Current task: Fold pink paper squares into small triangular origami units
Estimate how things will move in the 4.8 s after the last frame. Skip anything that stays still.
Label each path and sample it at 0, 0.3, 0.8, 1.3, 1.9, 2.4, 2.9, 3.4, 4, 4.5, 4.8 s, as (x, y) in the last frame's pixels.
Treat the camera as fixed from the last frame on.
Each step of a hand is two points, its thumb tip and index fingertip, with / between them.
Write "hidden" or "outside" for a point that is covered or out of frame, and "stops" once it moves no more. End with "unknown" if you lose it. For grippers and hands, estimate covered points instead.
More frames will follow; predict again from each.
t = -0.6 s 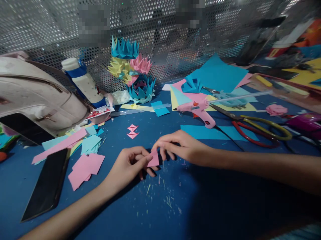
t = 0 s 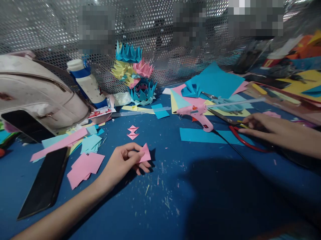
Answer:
folded pink paper square: (145, 154) (140, 156) (136, 152) (135, 131) (136, 135) (135, 133) (135, 133) (134, 132) stops
scissors with red and yellow handles: (235, 123) (234, 123) (220, 126) (187, 134) (156, 152) stops
left hand: (149, 151)/(145, 157) (144, 147)/(138, 159) (137, 142)/(130, 158) (139, 128)/(137, 138) (136, 129)/(136, 154) (135, 129)/(134, 152) (136, 128)/(134, 151) (135, 128)/(133, 151) (135, 127)/(134, 150) (134, 127)/(133, 149) (133, 125)/(132, 148)
right hand: (240, 128)/(247, 128) (243, 136)/(252, 133) unknown

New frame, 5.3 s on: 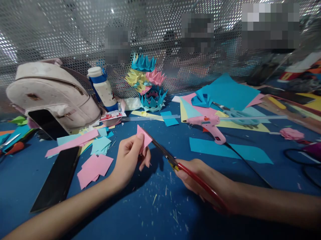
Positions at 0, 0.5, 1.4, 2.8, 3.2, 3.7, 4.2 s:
folded pink paper square: (145, 138) (145, 138) (147, 140) (151, 143) (150, 144) (149, 148) (154, 154)
left hand: (146, 133)/(144, 155) (146, 132)/(144, 154) (150, 134)/(146, 157) (153, 136)/(149, 160) (151, 135)/(152, 161) (151, 134)/(145, 165) (156, 139)/(145, 174)
right hand: (174, 172)/(188, 184) (171, 171)/(186, 182) (184, 180)/(189, 187) (181, 176)/(190, 188) (178, 177)/(186, 185) (177, 190)/(184, 193) (184, 188)/(185, 194)

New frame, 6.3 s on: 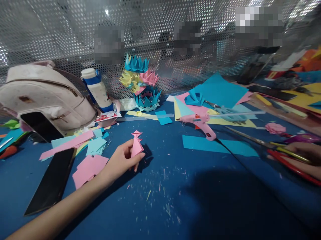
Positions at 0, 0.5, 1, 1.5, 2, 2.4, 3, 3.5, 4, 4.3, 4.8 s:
folded pink paper square: (137, 149) (147, 153) (151, 151) (158, 165) (158, 168) (157, 166) (158, 166) (156, 167) (158, 165) (156, 167) (157, 171)
left hand: (148, 153)/(142, 151) (152, 150)/(155, 154) unknown

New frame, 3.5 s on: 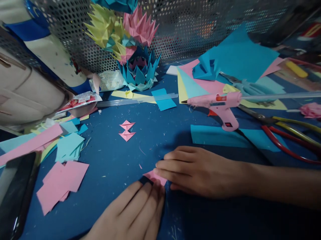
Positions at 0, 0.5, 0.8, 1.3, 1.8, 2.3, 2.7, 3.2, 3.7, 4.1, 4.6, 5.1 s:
folded pink paper square: (156, 177) (160, 176) (156, 179) (158, 184) (159, 181) (155, 179) (160, 199) (166, 185) (166, 189) stops
left hand: (154, 214)/(163, 194) (155, 215)/(165, 194) (154, 215)/(164, 196) (154, 223)/(167, 196) (153, 184)/(153, 168) (150, 176)/(146, 161) (153, 179)/(152, 167) (155, 228)/(169, 198) (153, 212)/(163, 187) (152, 210)/(162, 188) (151, 208)/(162, 187) (153, 205)/(165, 185)
right hand: (170, 185)/(159, 174) (186, 179)/(178, 175) (170, 188)/(151, 174) (160, 187)/(143, 174) (170, 191)/(169, 169) (157, 170)/(166, 173) (161, 185)/(170, 188) (168, 168)/(171, 170) (168, 181)/(167, 178) (169, 178)/(165, 177) (168, 177)/(165, 177) (173, 179)/(167, 179)

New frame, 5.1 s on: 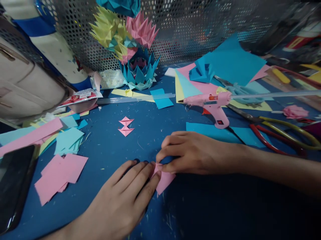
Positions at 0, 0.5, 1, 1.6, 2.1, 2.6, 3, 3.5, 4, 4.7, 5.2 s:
folded pink paper square: (164, 178) (163, 177) (163, 177) (163, 178) (161, 178) (162, 178) (161, 178) (161, 178) (162, 178) (164, 180) (164, 185)
left hand: (150, 193)/(162, 175) (150, 194)/(160, 177) (149, 192)/(159, 179) (149, 193)/(158, 181) (149, 191)/(158, 181) (148, 190)/(160, 177) (149, 193)/(159, 180) (148, 190)/(160, 176) (148, 190)/(162, 175) (145, 193)/(163, 178) (147, 196)/(165, 184)
right hand: (169, 169)/(163, 170) (168, 165)/(162, 168) (168, 165)/(163, 168) (170, 168)/(166, 168) (169, 173)/(165, 170) (171, 170)/(165, 169) (168, 172)/(164, 170) (169, 174)/(170, 174) (165, 174)/(161, 167) (161, 166)/(165, 163) (162, 176)/(163, 166)

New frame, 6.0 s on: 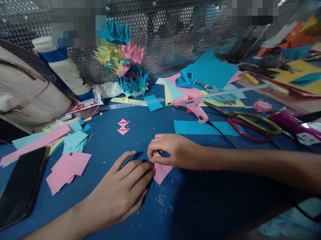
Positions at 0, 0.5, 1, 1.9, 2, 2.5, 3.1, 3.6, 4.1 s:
left hand: (147, 186)/(157, 172) (148, 189)/(157, 170) (149, 187)/(155, 171) (148, 186)/(155, 171) (148, 186)/(155, 171) (148, 185)/(157, 168) (150, 186)/(159, 165) (146, 181)/(158, 162) (147, 187)/(159, 168)
right hand: (153, 159)/(154, 160) (160, 159)/(157, 160) (165, 159)/(159, 162) (166, 158)/(161, 161) (166, 158)/(160, 161) (166, 161)/(164, 164) (165, 162)/(161, 163) (161, 161)/(155, 160) (164, 156)/(168, 160)

